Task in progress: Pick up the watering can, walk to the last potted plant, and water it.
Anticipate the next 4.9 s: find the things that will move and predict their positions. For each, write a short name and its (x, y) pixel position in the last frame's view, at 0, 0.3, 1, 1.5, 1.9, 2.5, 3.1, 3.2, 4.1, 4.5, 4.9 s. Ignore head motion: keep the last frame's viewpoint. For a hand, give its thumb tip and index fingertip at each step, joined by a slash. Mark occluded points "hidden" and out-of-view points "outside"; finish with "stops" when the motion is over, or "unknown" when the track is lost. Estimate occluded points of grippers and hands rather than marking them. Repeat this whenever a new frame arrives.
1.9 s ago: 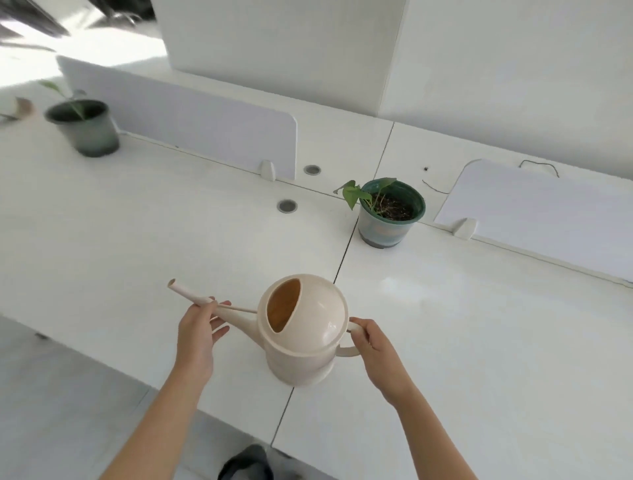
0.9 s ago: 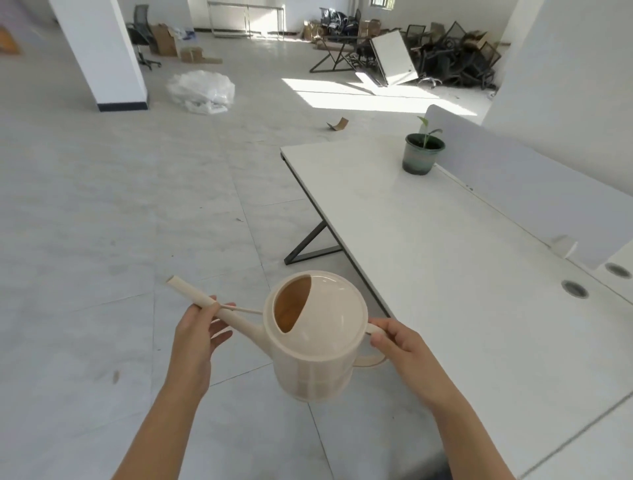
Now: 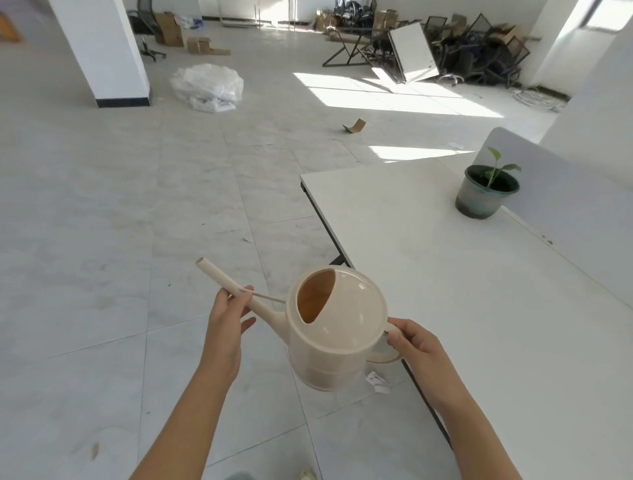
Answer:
cream plastic watering can: (333, 327) (341, 285) (390, 239) (454, 244) (481, 235) (486, 229) (507, 235) (506, 236) (448, 252) (420, 246) (408, 237)
left hand: (246, 288)/(251, 282) (272, 233)/(276, 231) (357, 167)/(362, 165) (432, 169)/(429, 166) (470, 169)/(474, 174) (476, 178)/(478, 180) (498, 183)/(498, 182) (497, 183)/(497, 182) (437, 184)/(439, 189) (408, 176)/(410, 178) (393, 173)/(396, 175)
right hand: (387, 332)/(372, 325) (381, 275)/(370, 269) (408, 216)/(399, 212) (481, 215)/(472, 209) (505, 191)/(494, 182) (505, 164)/(495, 161) (520, 166)/(510, 162) (519, 167)/(509, 163) (461, 214)/(457, 201) (434, 228)/(431, 218) (425, 213)/(421, 215)

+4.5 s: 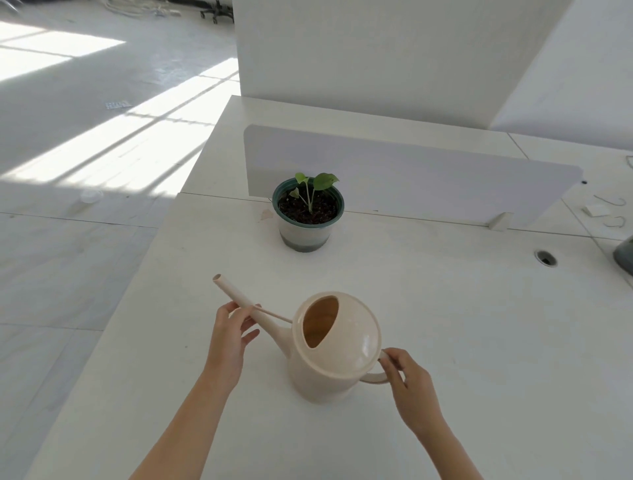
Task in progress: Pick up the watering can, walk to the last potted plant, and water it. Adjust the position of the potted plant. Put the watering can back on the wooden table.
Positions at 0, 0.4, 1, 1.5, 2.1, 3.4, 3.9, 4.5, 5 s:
cream plastic watering can: (332, 345) (306, 347) (306, 365) (306, 365) (306, 365) (311, 344) (411, 435) outside outside
left hand: (249, 305)/(250, 299) (219, 319)/(220, 311) (262, 213)/(259, 207) (283, 199)/(274, 197) (292, 194)/(273, 198) (225, 312)/(222, 302) (339, 350)/(342, 337) outside unknown
right hand: (381, 359)/(377, 360) (353, 352)/(348, 357) (347, 231)/(346, 220) (334, 208)/(333, 196) (334, 204)/(339, 198) (360, 364)/(351, 361) outside unknown

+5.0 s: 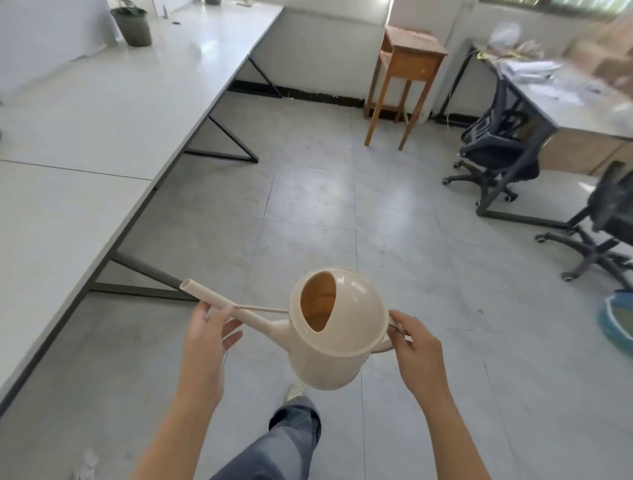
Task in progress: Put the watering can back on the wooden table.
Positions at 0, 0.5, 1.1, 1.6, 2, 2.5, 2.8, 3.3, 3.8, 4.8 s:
cream plastic watering can: (335, 327) (393, 232) (446, 156) (445, 116) (446, 86) (449, 65) (447, 59) (439, 42) (435, 35) (429, 29)
left hand: (228, 302)/(231, 291) (326, 182)/(329, 180) (407, 115)/(411, 112) (411, 81)/(413, 79) (421, 50)/(418, 53) (426, 39)/(427, 40) (425, 36)/(426, 36) (417, 23)/(419, 20) (414, 21)/(416, 18) (411, 18)/(408, 17)
right hand: (390, 327)/(380, 311) (437, 222)/(431, 213) (488, 140)/(483, 136) (478, 101)/(474, 97) (472, 73)/(469, 72) (473, 52)/(470, 52) (469, 45)/(465, 46) (457, 34)/(454, 33) (452, 23)/(449, 23) (443, 23)/(440, 18)

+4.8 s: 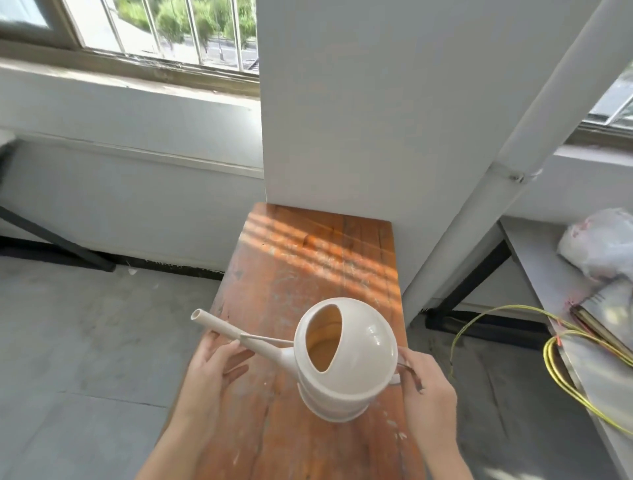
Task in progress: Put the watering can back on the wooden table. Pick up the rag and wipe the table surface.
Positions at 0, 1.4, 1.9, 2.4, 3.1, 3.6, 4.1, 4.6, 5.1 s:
cream plastic watering can: (343, 357) (332, 220) (332, 220) (332, 220) hidden hidden hidden hidden hidden
left hand: (237, 343)/(240, 319) (263, 218)/(263, 213) (144, 437)/(153, 424) outside unknown
right hand: (404, 370)/(387, 348) (368, 231)/(375, 214) (314, 354)/(312, 341) outside outside outside outside outside outside

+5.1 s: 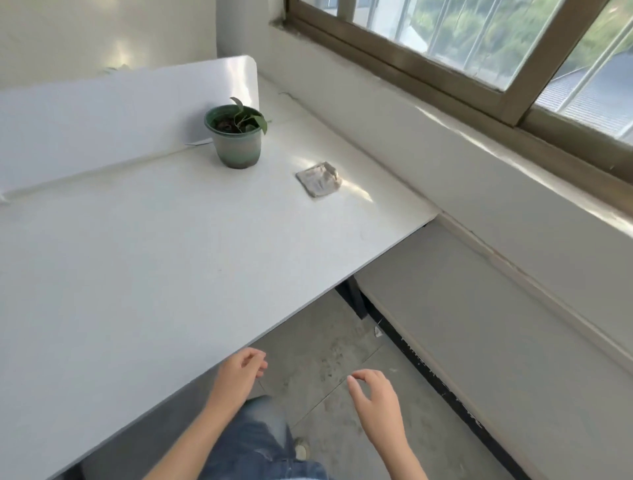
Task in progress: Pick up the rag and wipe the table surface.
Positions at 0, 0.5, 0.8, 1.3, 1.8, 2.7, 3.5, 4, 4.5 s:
gray folded rag: (318, 180) (318, 180) (318, 180) (305, 166) (285, 166) (285, 169) (293, 202) (339, 192) (357, 210)
left hand: (261, 354)/(270, 360) (289, 234)/(297, 233) (264, 229)/(249, 229) (257, 231)/(243, 238) (254, 221)/(242, 233) (258, 234)/(238, 231) (260, 232)/(243, 240) (257, 229)/(238, 223) (262, 231)/(253, 227)
right hand: (348, 377)/(345, 375) (368, 256)/(365, 253) (332, 198)/(333, 187) (295, 172)/(296, 161) (277, 172)/(273, 167) (283, 176)/(274, 172) (297, 208)/(289, 210) (339, 183)/(336, 192) (358, 200)/(354, 208)

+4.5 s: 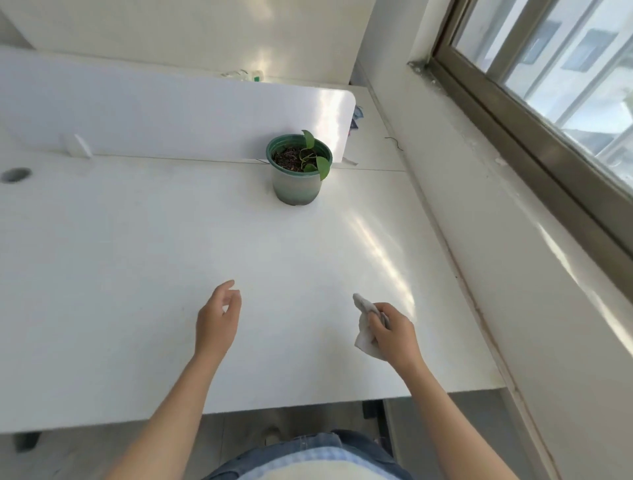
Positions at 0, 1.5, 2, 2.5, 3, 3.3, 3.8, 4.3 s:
gray folded rag: (369, 327) outside outside outside outside outside outside outside
left hand: (235, 294)/(236, 282) outside outside outside outside outside outside outside
right hand: (375, 315)/(367, 321) outside outside outside outside outside outside outside

